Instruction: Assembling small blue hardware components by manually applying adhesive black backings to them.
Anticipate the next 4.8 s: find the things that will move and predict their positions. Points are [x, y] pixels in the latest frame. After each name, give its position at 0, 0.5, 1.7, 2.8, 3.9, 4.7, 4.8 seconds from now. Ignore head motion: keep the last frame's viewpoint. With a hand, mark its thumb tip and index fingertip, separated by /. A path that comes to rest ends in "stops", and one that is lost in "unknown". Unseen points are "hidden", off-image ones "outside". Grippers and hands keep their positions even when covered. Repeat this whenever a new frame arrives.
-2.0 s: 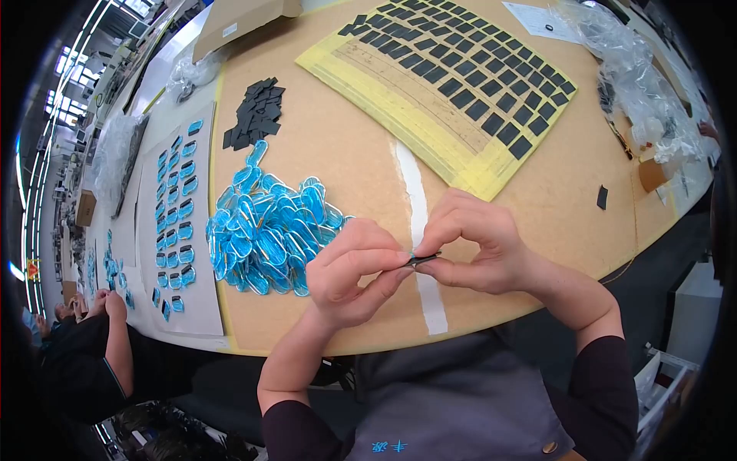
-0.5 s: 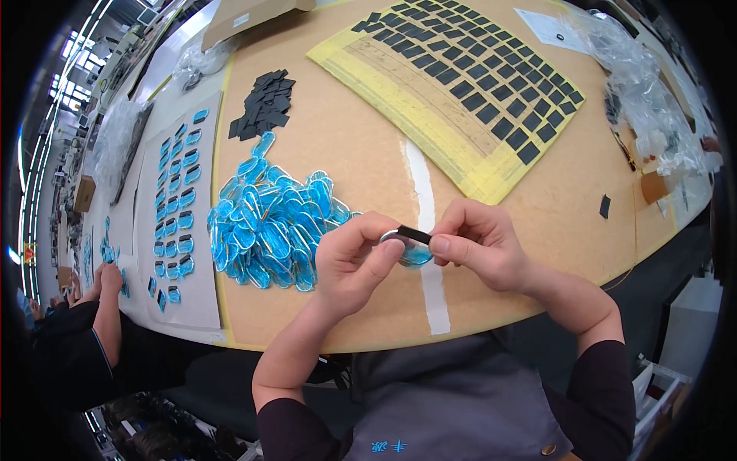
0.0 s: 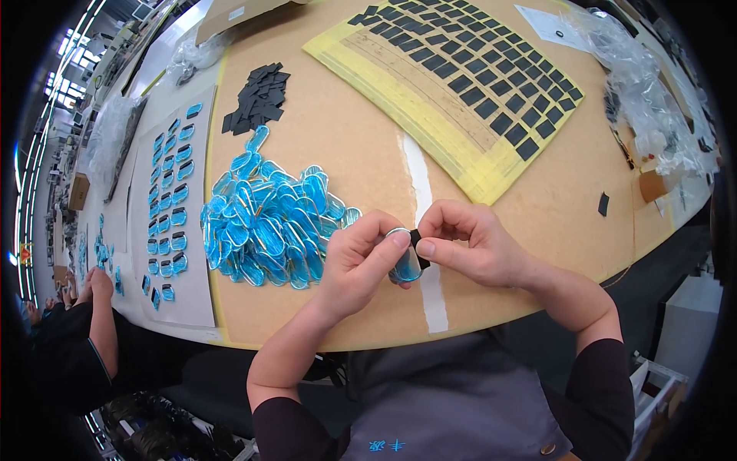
blue oval metal plate with black tab: [407, 256] [402, 264] [410, 258] [439, 251] [403, 287] [190, 286] [190, 288]
left hand: [399, 236]/[406, 244] [398, 241]/[407, 250] [405, 243]/[410, 244] [424, 259]/[425, 250] [389, 280]/[393, 278] [183, 283]/[175, 288] [182, 285]/[175, 289]
right hand: [425, 249]/[428, 246] [431, 248]/[425, 257] [426, 275]/[443, 272] [446, 258]/[448, 253] [426, 287]/[439, 288] [419, 261]/[432, 260] [419, 262]/[432, 261]

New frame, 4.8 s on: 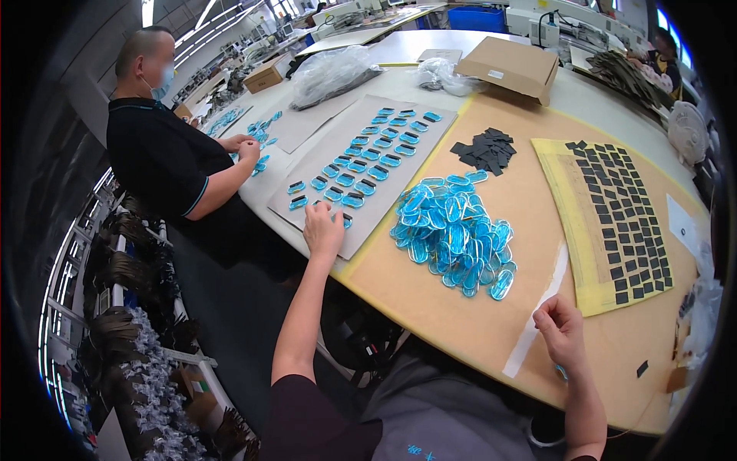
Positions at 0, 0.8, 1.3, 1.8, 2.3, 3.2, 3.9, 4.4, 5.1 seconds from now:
blue oval metal plate: hidden hidden hidden hidden hidden [545, 274] [562, 281] stops
black rectangular adhesive backing: [571, 145] [571, 145] [571, 145] [562, 145] [560, 175] [570, 278] [585, 282] [582, 286] [579, 288]
left hand: [339, 213]/[329, 210] [510, 232]/[514, 228] [510, 244]/[514, 241] [505, 248]/[508, 245] [491, 204]/[491, 198] [543, 263]/[535, 259] [551, 266]/[558, 270] [546, 265]/[555, 276] [557, 271]/[560, 279]
right hand: [538, 313]/[543, 319] [614, 272]/[612, 280] [525, 181]/[526, 185] [568, 149]/[568, 145] [560, 179]/[567, 176] [564, 283]/[564, 287] [580, 285]/[583, 288] [577, 290]/[579, 291] [575, 292]/[576, 291]

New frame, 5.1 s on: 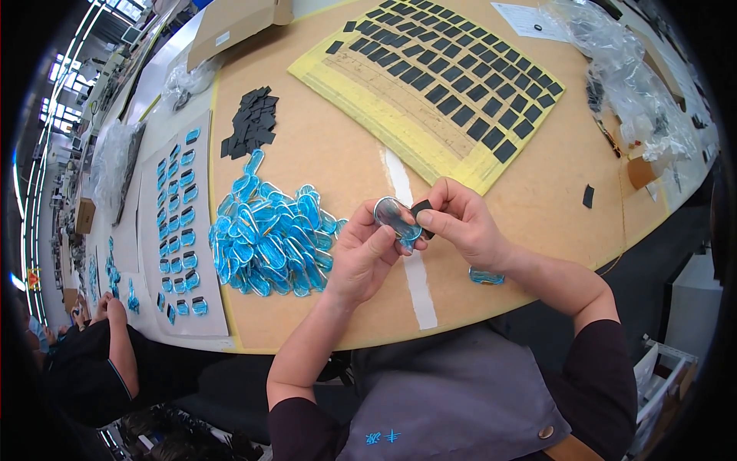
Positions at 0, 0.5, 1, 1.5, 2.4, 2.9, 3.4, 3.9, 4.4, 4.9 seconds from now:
blue oval metal plate: [397, 220] [389, 244] [402, 235] [400, 232] [406, 236] [420, 253] [419, 259] [423, 271] [411, 245] [412, 243]
black rectangular adhesive backing: [424, 218] [438, 245] [414, 225] [410, 234] [411, 242] [431, 258] [434, 260] [440, 268] [412, 239] [415, 237]
left hand: [381, 218]/[398, 215] [383, 241]/[382, 237] [394, 233]/[403, 218] [394, 227]/[404, 210] [403, 231]/[405, 214] [414, 254]/[412, 230] [419, 264]/[418, 237] [422, 277]/[424, 263] [403, 257]/[385, 253] [405, 253]/[389, 244]
right hand: [427, 216]/[430, 210] [446, 248]/[448, 254] [423, 222]/[424, 219] [421, 231]/[420, 226] [422, 236]/[422, 234] [428, 256]/[431, 253] [429, 260]/[431, 258] [433, 270]/[431, 248] [431, 249]/[440, 225] [423, 251]/[428, 236]

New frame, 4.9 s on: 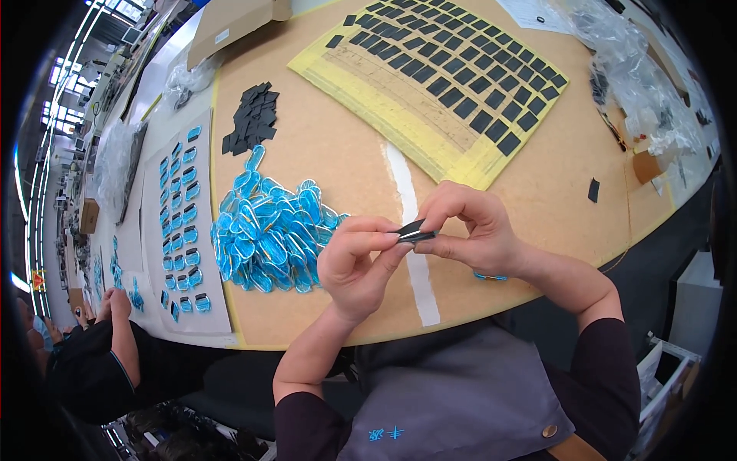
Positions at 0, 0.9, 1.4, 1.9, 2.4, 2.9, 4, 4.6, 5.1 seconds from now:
left hand: [406, 249]/[389, 239] [410, 242]/[398, 225] [399, 240]/[386, 234] [398, 241]/[386, 236] [399, 238]/[387, 235] [397, 238]/[385, 234] [402, 244]/[389, 237] [404, 245]/[391, 239] [410, 246]/[396, 241]
right hand: [424, 246]/[429, 231] [434, 231]/[436, 219] [426, 232]/[417, 209] [427, 233]/[419, 220] [431, 226]/[423, 217] [430, 227]/[424, 219] [428, 234]/[422, 222] [425, 237]/[418, 226] [427, 241]/[425, 231]

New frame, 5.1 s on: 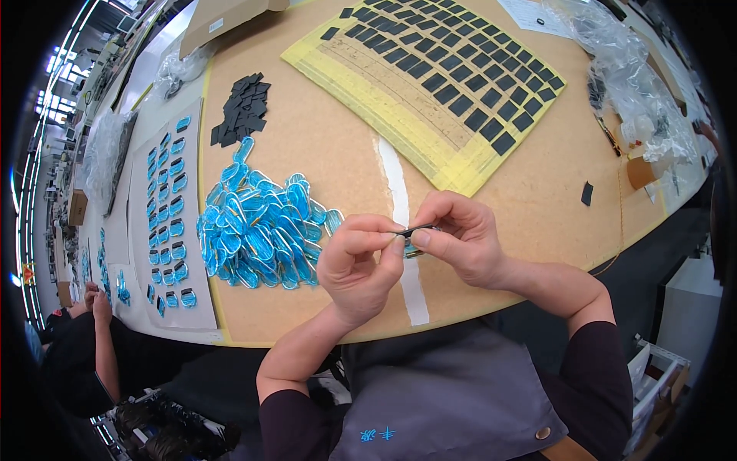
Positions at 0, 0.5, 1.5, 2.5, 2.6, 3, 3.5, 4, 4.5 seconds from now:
blue oval metal plate: [411, 244] [410, 244] [416, 239] [413, 240] [413, 240] [412, 242] [412, 245] [409, 247] [395, 238]
left hand: [401, 245]/[387, 239] [399, 243]/[387, 237] [400, 238]/[400, 224] [397, 238]/[396, 226] [397, 238]/[396, 226] [397, 239]/[395, 229] [399, 241]/[400, 231] [393, 240]/[394, 230] [396, 228]/[396, 219]

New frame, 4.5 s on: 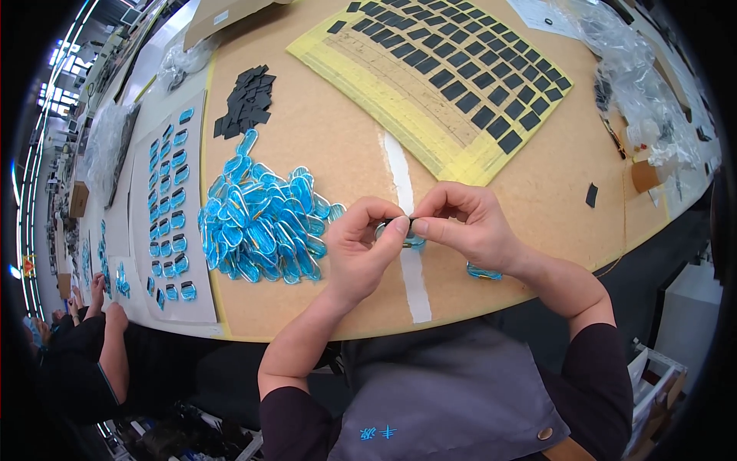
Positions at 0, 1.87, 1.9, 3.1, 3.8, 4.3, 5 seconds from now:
blue oval metal plate: [400, 234] [401, 254] [401, 255] [398, 248] [409, 249] [401, 237] [405, 228]
black rectangular adhesive backing: [407, 222] [419, 256] [418, 257] [414, 245] [422, 233] [418, 248] [424, 235]
left hand: [401, 224]/[401, 216] [406, 231]/[412, 238] [406, 232]/[412, 240] [397, 225]/[403, 230] [398, 220]/[407, 220] [398, 255]/[398, 254] [402, 247]/[405, 249]
right hand: [422, 225]/[420, 221] [423, 246]/[437, 255] [423, 247]/[437, 256] [416, 254]/[438, 261] [426, 250]/[447, 265] [434, 244]/[439, 246] [430, 236]/[436, 240]

